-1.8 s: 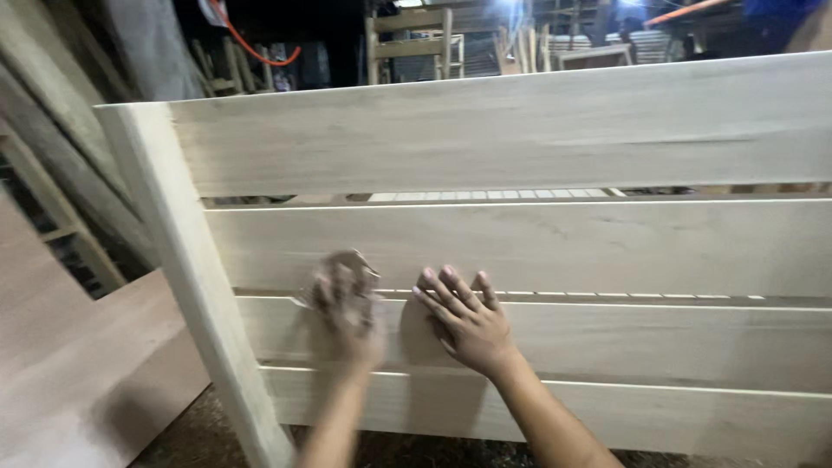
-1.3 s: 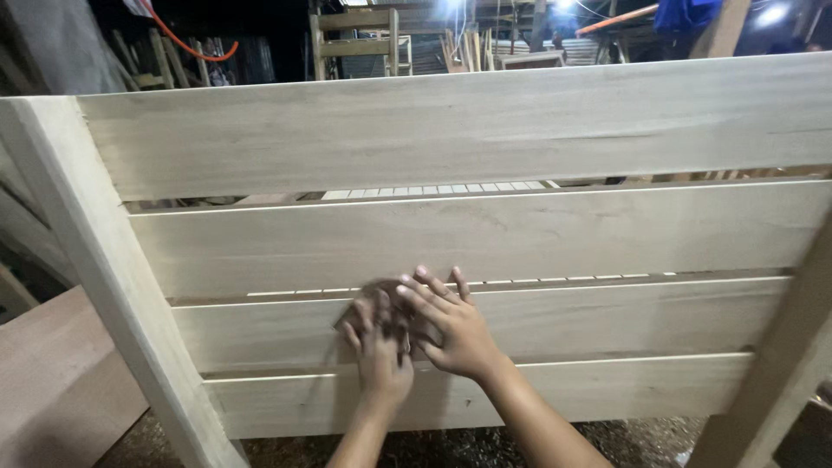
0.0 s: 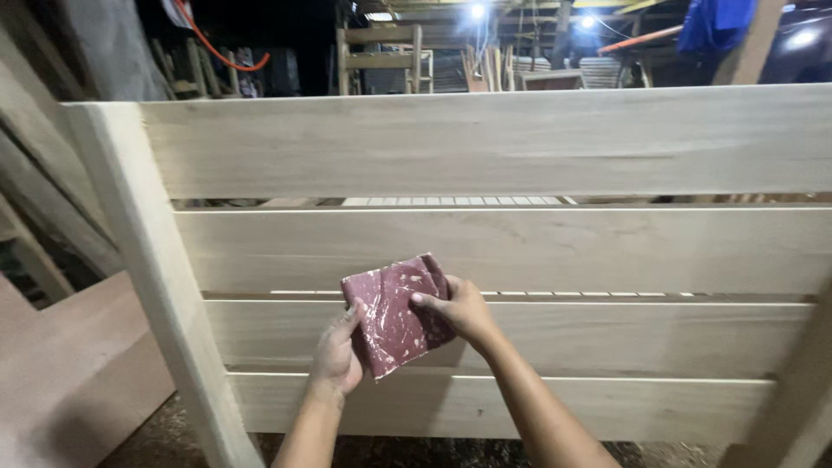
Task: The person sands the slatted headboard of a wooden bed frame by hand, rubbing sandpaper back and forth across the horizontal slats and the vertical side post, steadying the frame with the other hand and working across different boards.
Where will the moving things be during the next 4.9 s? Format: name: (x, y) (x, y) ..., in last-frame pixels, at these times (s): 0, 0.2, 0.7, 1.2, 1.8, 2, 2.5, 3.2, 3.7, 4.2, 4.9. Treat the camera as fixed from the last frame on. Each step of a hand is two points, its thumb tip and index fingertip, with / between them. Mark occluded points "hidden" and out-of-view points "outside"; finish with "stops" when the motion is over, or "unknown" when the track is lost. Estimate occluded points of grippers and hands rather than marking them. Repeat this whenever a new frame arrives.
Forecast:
folded maroon sandpaper sheet: (398, 313) (238, 297) (199, 221) (207, 216) (358, 290) (249, 229) (229, 235) (372, 263) (282, 233) (282, 222) (366, 232)
left hand: (339, 303)/(364, 298) (234, 297)/(245, 283) (246, 230)/(216, 208) (282, 236)/(255, 211) (335, 291)/(324, 260) (304, 253)/(288, 230) (308, 250)/(299, 234) (370, 267)/(366, 244) (336, 250)/(317, 226) (342, 249)/(324, 224) (391, 257)/(369, 225)
right hand: (416, 295)/(420, 292) (423, 280)/(427, 273) (392, 261)/(376, 227) (417, 254)/(401, 224) (414, 255)/(400, 225) (429, 266)/(410, 240) (477, 311)/(456, 279) (470, 300)/(452, 270) (468, 306)/(461, 265) (468, 317)/(468, 264) (474, 318)/(498, 253)

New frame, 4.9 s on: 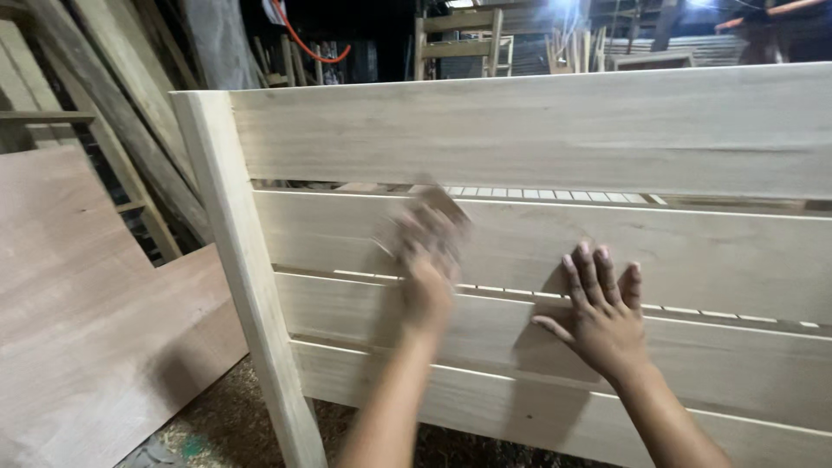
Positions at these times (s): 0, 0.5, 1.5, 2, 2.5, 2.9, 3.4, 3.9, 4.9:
folded maroon sandpaper sheet: (426, 221) (426, 180) (456, 270) (447, 217) (525, 229) (530, 213) (551, 210) (554, 260) (638, 301)
left hand: (449, 248)/(429, 214) (481, 244)/(468, 209) (476, 280)/(484, 243) (470, 260)/(476, 224) (539, 283)/(546, 246) (542, 270)/(548, 232) (545, 265)/(566, 234) (559, 299)/(589, 269) (577, 263)/(561, 234)
right hand: (532, 319)/(565, 253) (537, 317)/(567, 256) (532, 320)/(561, 258) (532, 320)/(559, 257) (567, 324)/(614, 260) (565, 324)/(615, 262) (565, 322)/(616, 258) (566, 323)/(654, 262) (682, 324)/(669, 297)

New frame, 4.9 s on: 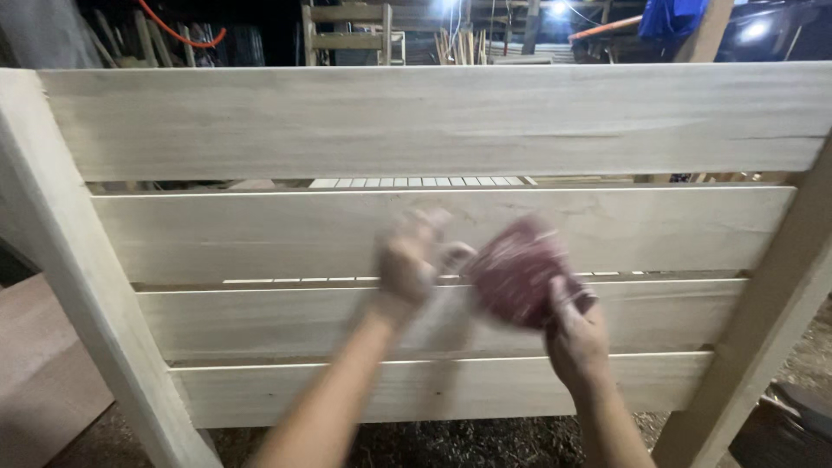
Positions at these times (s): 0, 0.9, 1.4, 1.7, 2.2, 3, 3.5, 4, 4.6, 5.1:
folded maroon sandpaper sheet: (523, 274) (452, 283) (445, 295) (478, 252) (441, 276) (499, 280) (531, 235) (528, 226) (459, 277) (465, 198)
left hand: (469, 246)/(454, 220) (416, 216)/(398, 187) (406, 217)/(397, 189) (402, 214)/(394, 189) (404, 211)/(398, 187) (409, 212)/(399, 189) (412, 215)/(398, 191) (408, 212)/(394, 189) (401, 218)/(398, 189) (395, 221)/(393, 194)
right hand: (557, 289)/(546, 268) (429, 286)/(421, 259) (440, 307)/(418, 274) (455, 261)/(465, 227) (442, 295)/(422, 272) (481, 282)/(467, 246) (494, 269)/(493, 234) (482, 260)/(483, 225) (435, 293)/(420, 256) (429, 250)/(428, 217)

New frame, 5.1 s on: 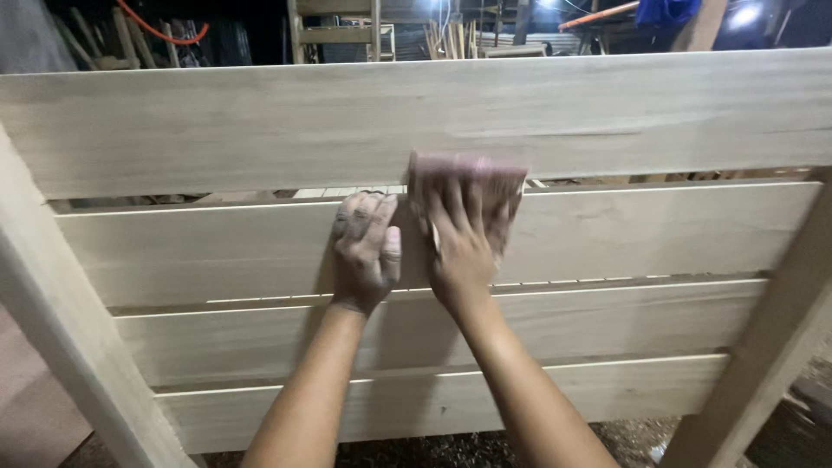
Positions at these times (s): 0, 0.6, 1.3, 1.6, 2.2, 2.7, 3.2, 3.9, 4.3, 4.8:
folded maroon sandpaper sheet: (465, 199) (575, 248) (645, 254) (463, 256) (456, 244) (544, 263) (690, 249) (642, 246) (592, 216) (545, 226)
left hand: (393, 227)/(390, 198) (400, 230)/(374, 195) (437, 242)/(426, 209) (423, 244)/(416, 215) (412, 238)/(408, 215) (414, 251)/(409, 226) (393, 227)/(376, 191) (371, 238)/(366, 209) (382, 226)/(367, 194) (391, 236)/(369, 200)
right hand: (429, 253)/(427, 220) (545, 269)/(552, 233) (574, 273)/(577, 243) (455, 290)/(456, 260) (438, 279)/(433, 247) (502, 282)/(534, 251) (626, 259)/(650, 238) (566, 266)/(600, 232) (538, 269)/(548, 227) (506, 273)/(516, 235)

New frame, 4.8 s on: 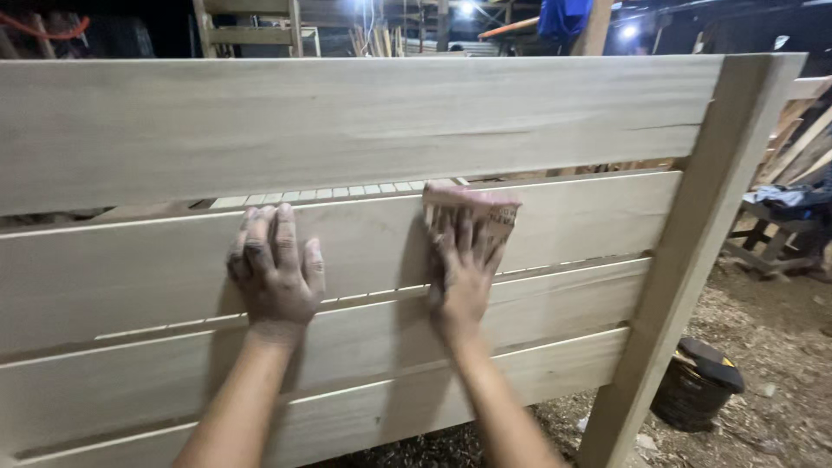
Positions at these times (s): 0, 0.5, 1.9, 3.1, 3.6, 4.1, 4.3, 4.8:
folded maroon sandpaper sheet: (468, 224) (461, 271) (381, 282) (332, 297) (371, 288) (423, 276) (479, 250) (460, 271)
left hand: (313, 244)/(285, 208) (317, 262)/(297, 228) (399, 307)/(406, 282) (398, 285)/(398, 249) (410, 293)/(419, 266) (452, 301)/(456, 279) (475, 304)/(495, 266) (485, 300)/(509, 263)
right hand: (436, 272)/(442, 234) (447, 287)/(463, 256) (466, 284)/(499, 227) (483, 280)/(531, 218) (505, 275)/(552, 217) (514, 274)/(555, 218) (515, 277)/(553, 222) (525, 285)/(570, 225)

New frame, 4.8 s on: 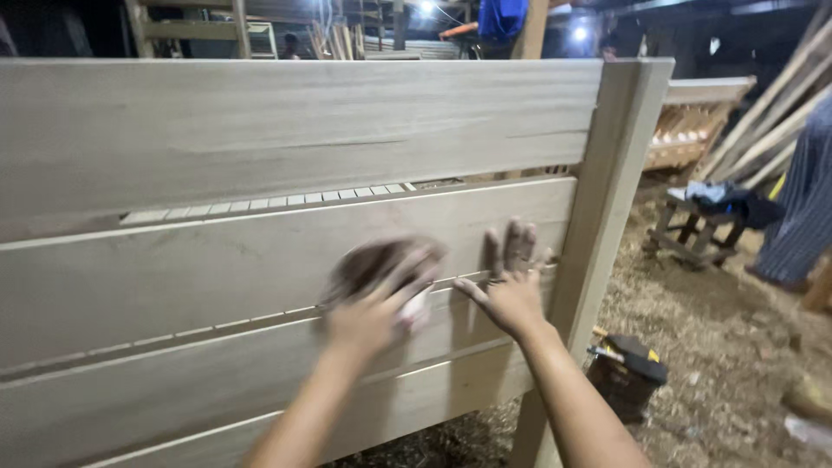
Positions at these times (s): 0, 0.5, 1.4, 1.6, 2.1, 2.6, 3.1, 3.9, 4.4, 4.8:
folded maroon sandpaper sheet: (385, 281) (411, 275) (496, 280) (509, 225) (508, 218) (467, 264) (377, 276) (480, 295) (391, 328) (431, 348)
left hand: (412, 309)/(434, 270) (443, 296)/(466, 254) (534, 282)/(545, 238) (528, 258)/(542, 220) (529, 260)/(538, 215) (474, 303)/(482, 283) (410, 309)/(432, 270) (495, 332)/(494, 294) (419, 363)/(425, 325) (454, 368)/(479, 331)
right hand: (459, 290)/(499, 229) (506, 294)/(529, 229) (537, 281)/(568, 222) (536, 289)/(564, 225) (544, 288)/(565, 222) (546, 283)/(564, 218) (543, 287)/(563, 219) (549, 296)/(559, 227) (548, 314)/(563, 248) (540, 329)/(566, 275)

